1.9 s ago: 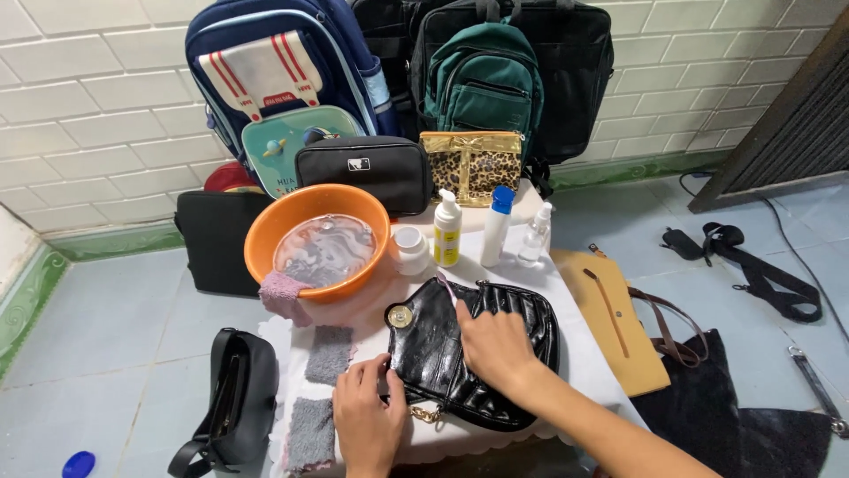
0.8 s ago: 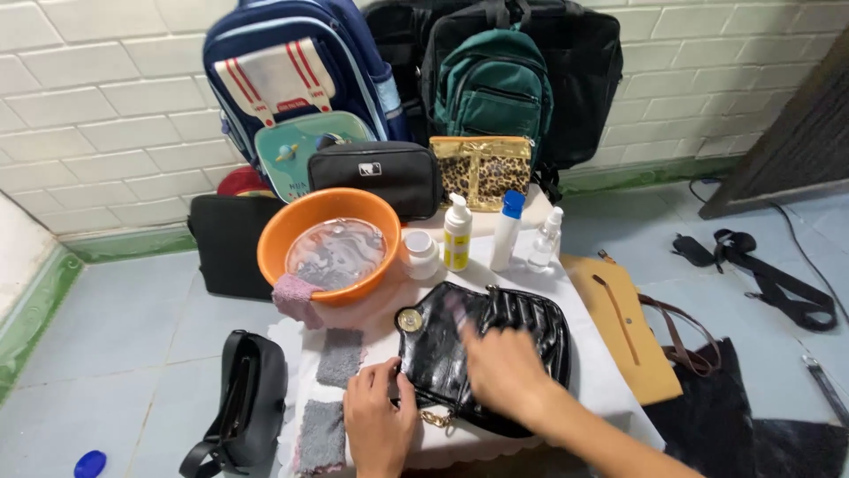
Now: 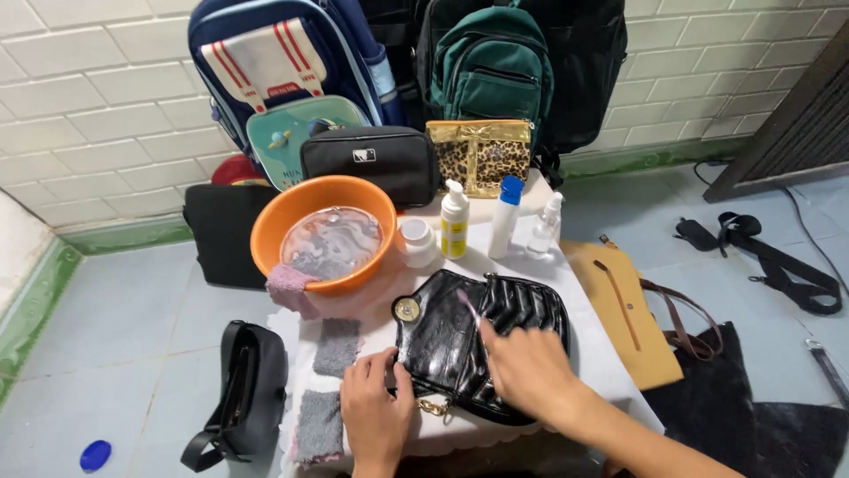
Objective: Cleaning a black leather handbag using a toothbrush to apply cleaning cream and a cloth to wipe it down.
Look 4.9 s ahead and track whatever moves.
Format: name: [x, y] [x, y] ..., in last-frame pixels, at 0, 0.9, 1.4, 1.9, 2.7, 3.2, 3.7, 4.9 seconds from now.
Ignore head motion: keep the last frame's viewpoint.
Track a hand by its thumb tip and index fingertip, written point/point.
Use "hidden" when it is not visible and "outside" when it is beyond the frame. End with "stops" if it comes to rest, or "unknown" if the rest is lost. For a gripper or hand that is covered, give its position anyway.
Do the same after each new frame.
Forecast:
pink toothbrush: [472, 309] [450, 321] [418, 354] [419, 335] [431, 309] [439, 312] [428, 308] [466, 303]
right hand: [493, 367]/[475, 327] [473, 385]/[471, 350] [450, 407]/[443, 358] [441, 381]/[442, 339] [451, 366]/[447, 323] [457, 360]/[459, 323] [439, 356]/[443, 318] [460, 364]/[467, 360]

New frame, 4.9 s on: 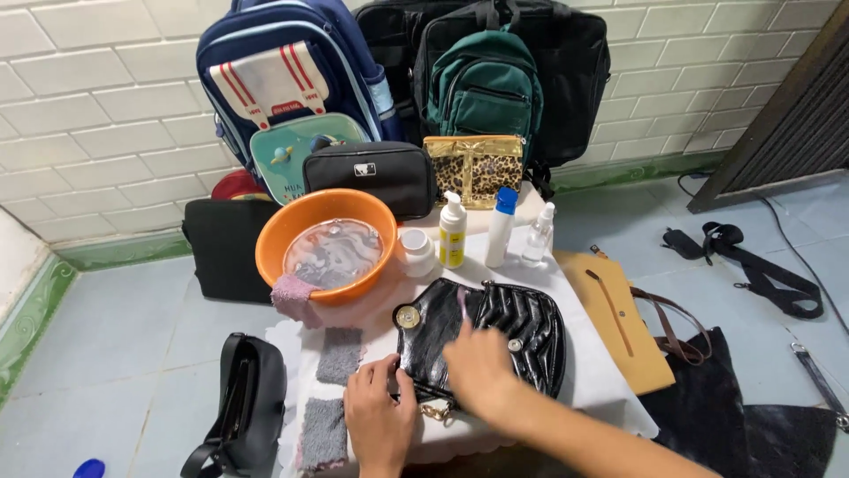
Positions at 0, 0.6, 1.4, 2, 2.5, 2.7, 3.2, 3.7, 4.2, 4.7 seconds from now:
pink toothbrush: [464, 309] [467, 330] [502, 344] [486, 348] [525, 308] [534, 310] [496, 340] [516, 327] [537, 318] [563, 325]
left hand: [402, 377]/[395, 358] [402, 376]/[396, 356] [400, 378]/[394, 359] [448, 393]/[433, 362] [464, 407]/[454, 377] [482, 405]/[452, 388] [499, 402]/[459, 405] [497, 399]/[459, 403] stops
right hand: [460, 369]/[466, 365] [477, 389]/[483, 384] [552, 378]/[525, 349] [540, 361]/[506, 348] [582, 340]/[538, 316] [601, 345]/[554, 316] [560, 353]/[518, 336] [580, 363]/[530, 335] [585, 368]/[546, 328] [608, 369]/[578, 342]

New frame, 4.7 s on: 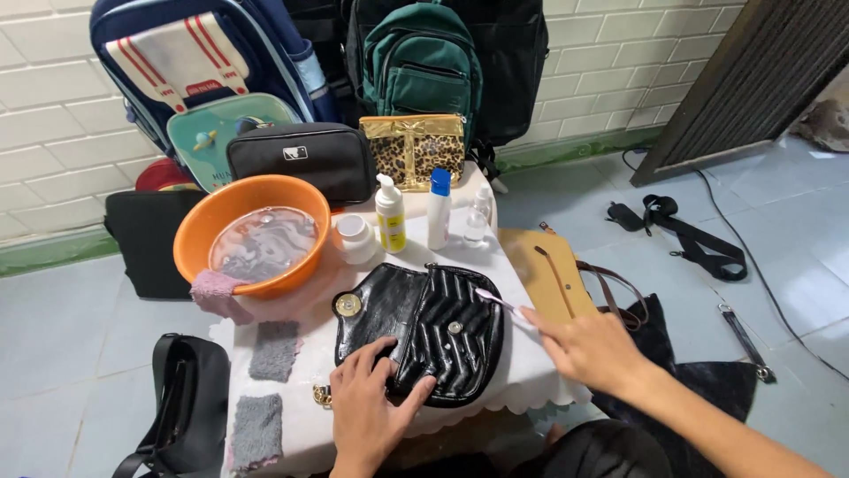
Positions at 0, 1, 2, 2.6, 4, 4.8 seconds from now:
pink toothbrush: [504, 304] [464, 279] [480, 333] [447, 386] [454, 311] [440, 331]
left hand: [432, 382]/[398, 389] [428, 380]/[401, 383] [427, 380]/[401, 387] [439, 406]/[405, 377] [409, 399]/[399, 382] [413, 396]/[402, 387]
right hand: [546, 344]/[520, 320] [498, 314]/[480, 280] [528, 378]/[497, 337] [513, 422]/[471, 385] [490, 357]/[459, 323] [492, 359]/[456, 334]

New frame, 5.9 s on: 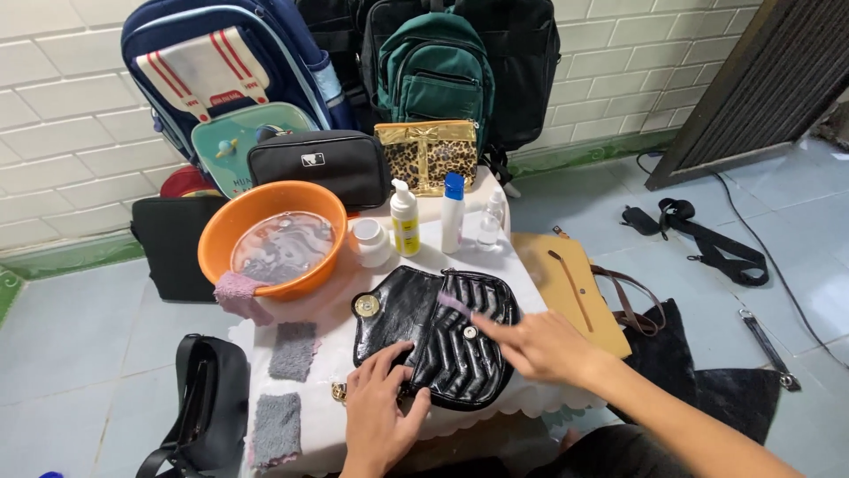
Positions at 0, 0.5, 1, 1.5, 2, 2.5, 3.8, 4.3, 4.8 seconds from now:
pink toothbrush: [464, 311] [455, 382] [465, 376] [475, 361] [467, 392] [477, 319] [506, 325] [482, 394] [474, 340]
right hand: [508, 345]/[471, 321] [518, 407]/[470, 388] [520, 425]/[477, 395] [526, 413]/[492, 376] [539, 417]/[488, 392] [524, 350]/[490, 335] [555, 373]/[511, 347] [546, 423]/[497, 390] [527, 385]/[491, 346]

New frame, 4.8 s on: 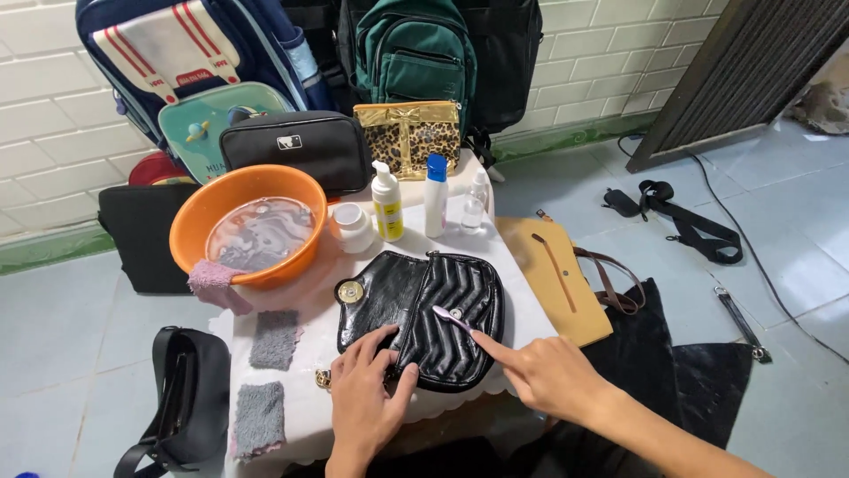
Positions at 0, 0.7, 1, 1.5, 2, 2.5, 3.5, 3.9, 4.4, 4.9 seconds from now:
pink toothbrush: [459, 323] [461, 381] [439, 383] [456, 310] [453, 329] [477, 303] [487, 370] [483, 376] [484, 382] [501, 370]
right hand: [512, 365]/[477, 328] [524, 419]/[478, 379] [489, 451]/[462, 398] [506, 354]/[471, 322] [502, 374]/[474, 341] [513, 348]/[493, 313] [543, 428]/[504, 383] [536, 435]/[500, 388] [540, 437]/[502, 401] [558, 405]/[518, 380]

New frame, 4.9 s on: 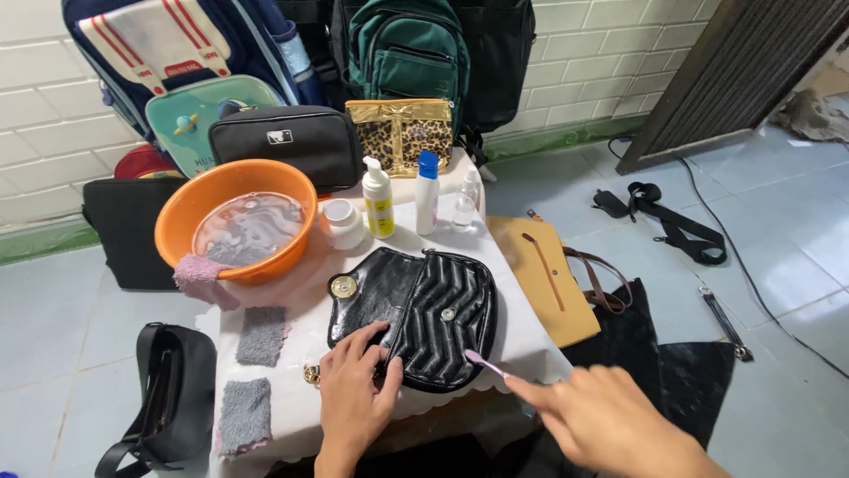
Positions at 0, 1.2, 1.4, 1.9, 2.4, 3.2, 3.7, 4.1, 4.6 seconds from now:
pink toothbrush: [492, 368] [452, 310] [473, 279] [431, 340] [447, 282] [422, 374] [439, 320] [411, 319] [420, 283]
right hand: [548, 403]/[509, 378] [491, 362]/[463, 324] [503, 326]/[479, 299] [481, 355]/[447, 341] [488, 320]/[458, 305] [485, 390]/[442, 372] [479, 365]/[443, 344] [460, 335]/[435, 320] [440, 328]/[419, 281]

